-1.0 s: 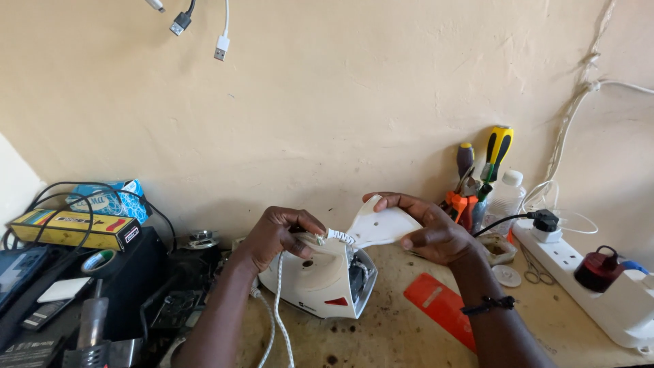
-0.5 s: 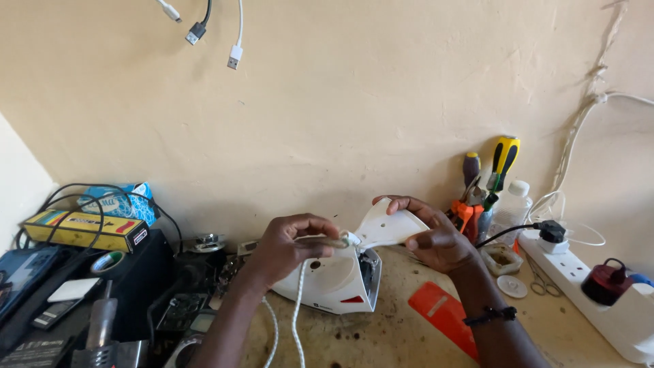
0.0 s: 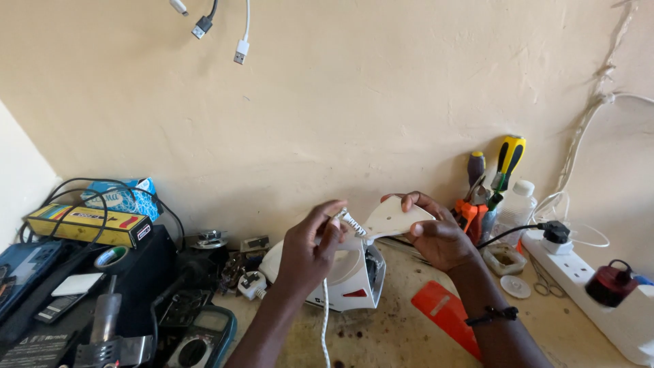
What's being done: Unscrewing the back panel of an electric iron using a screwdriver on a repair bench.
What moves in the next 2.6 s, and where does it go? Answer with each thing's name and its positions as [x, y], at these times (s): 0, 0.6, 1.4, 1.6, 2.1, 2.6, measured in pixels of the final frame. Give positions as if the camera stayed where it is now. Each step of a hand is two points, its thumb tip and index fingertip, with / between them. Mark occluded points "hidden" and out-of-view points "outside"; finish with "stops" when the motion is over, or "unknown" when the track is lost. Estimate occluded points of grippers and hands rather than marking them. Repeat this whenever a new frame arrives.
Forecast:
white plastic iron back panel: [395, 219] [397, 217] [393, 265] [393, 265] hidden hidden
right hand: [414, 232]/[406, 211] [416, 235]/[410, 214] [358, 236]/[355, 223] [355, 225]/[352, 221] [355, 220]/[354, 216] [353, 220]/[354, 217]

